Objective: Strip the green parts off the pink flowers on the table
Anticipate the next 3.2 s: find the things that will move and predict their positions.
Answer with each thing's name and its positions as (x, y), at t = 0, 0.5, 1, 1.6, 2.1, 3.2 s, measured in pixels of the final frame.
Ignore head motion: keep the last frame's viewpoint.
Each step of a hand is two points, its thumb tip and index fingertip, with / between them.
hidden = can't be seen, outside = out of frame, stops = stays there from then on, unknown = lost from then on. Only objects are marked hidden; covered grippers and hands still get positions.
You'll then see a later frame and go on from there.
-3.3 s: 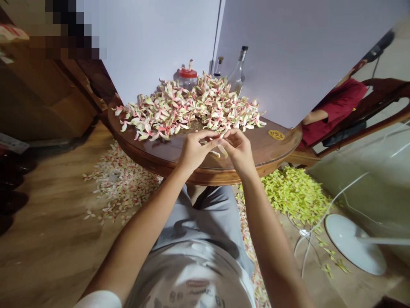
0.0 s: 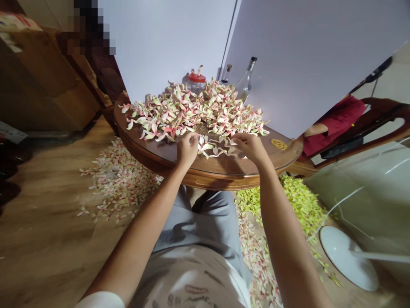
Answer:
pink flower with green tips: hidden (230, 139) (246, 133) (245, 133) (234, 137) hidden
right hand: (233, 140)/(231, 142) (228, 138)/(230, 143) (247, 133)/(243, 139) (245, 133)/(240, 140) (234, 140)/(232, 141) (226, 139)/(224, 143)

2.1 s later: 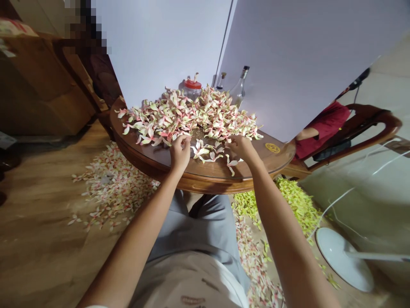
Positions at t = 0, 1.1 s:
right hand: (229, 144)/(228, 145) (222, 143)/(220, 147)

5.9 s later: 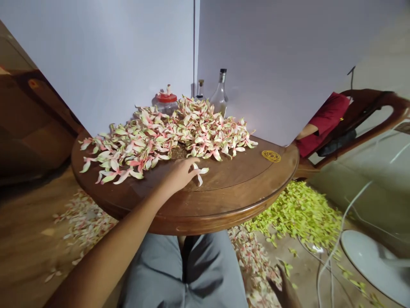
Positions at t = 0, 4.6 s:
left hand: (199, 169)/(201, 161) (172, 183)/(180, 175)
right hand: (269, 272)/(274, 266) (261, 196)/(270, 186)

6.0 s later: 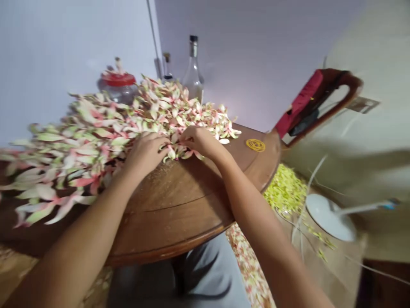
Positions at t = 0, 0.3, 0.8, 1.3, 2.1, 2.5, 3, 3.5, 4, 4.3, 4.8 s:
pink flower with green tips: (176, 143) (177, 136) (177, 131) (144, 113) (170, 128) (171, 131) (173, 130) (171, 135) (173, 130) (163, 123) (159, 120)
left hand: (169, 147)/(169, 143) (168, 144)/(170, 141) (173, 143)/(173, 137) (133, 114)/(137, 132) (158, 126)/(160, 141) (160, 128)/(164, 129) (162, 134)/(164, 127) (165, 132)/(167, 132) (165, 132)/(167, 127) (155, 124)/(155, 121) (155, 124)/(155, 122)
right hand: (183, 141)/(180, 143) (183, 132)/(179, 131) (181, 125)/(177, 118) (179, 124)/(178, 120) (179, 120)/(181, 115) (177, 121)/(179, 118) (180, 114)/(176, 116) (167, 132)/(167, 138) (170, 126)/(169, 134) (173, 123)/(178, 139) (166, 129)/(164, 117)

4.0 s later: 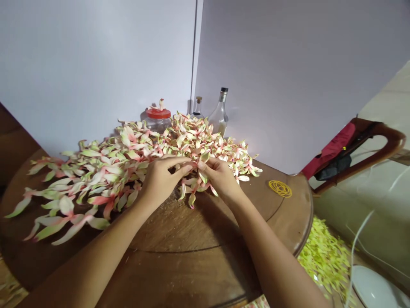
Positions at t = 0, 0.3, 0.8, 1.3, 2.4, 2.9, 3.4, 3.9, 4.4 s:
pink flower with green tips: (197, 164) (190, 156) (188, 154) (195, 157) (194, 164) stops
left hand: (190, 166)/(192, 160) (183, 157)/(182, 153) (183, 157)/(183, 155) (190, 162)/(190, 159) (191, 168)/(191, 166) stops
right hand: (197, 162)/(193, 167) (199, 159)/(200, 173) (193, 164)/(192, 151) (199, 158)/(197, 159) (190, 167)/(189, 167) (189, 168)/(190, 172) stops

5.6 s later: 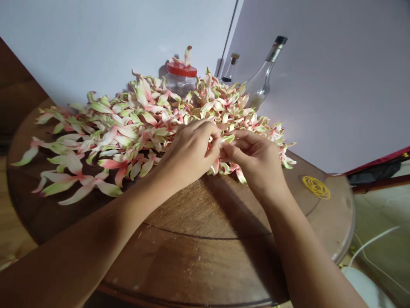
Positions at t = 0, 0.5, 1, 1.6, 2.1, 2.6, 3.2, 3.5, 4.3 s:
pink flower with green tips: (224, 139) (228, 143) (243, 135) (214, 201) stops
pink flower with green tips: hidden (196, 104) (211, 122) (223, 137) (220, 136) (219, 147) (261, 204) stops
pink flower with green tips: hidden hidden hidden hidden hidden hidden (225, 132) (223, 136) (147, 84)
left hand: (215, 140)/(219, 144) (193, 108)/(194, 120) unknown
right hand: (221, 146)/(228, 139) (227, 147)/(233, 137) (253, 136)/(261, 131) (229, 136)/(225, 136) (224, 140)/(224, 133) (234, 141)/(242, 132) (233, 134)/(230, 131) (227, 138)/(223, 133) (238, 137)/(242, 130)

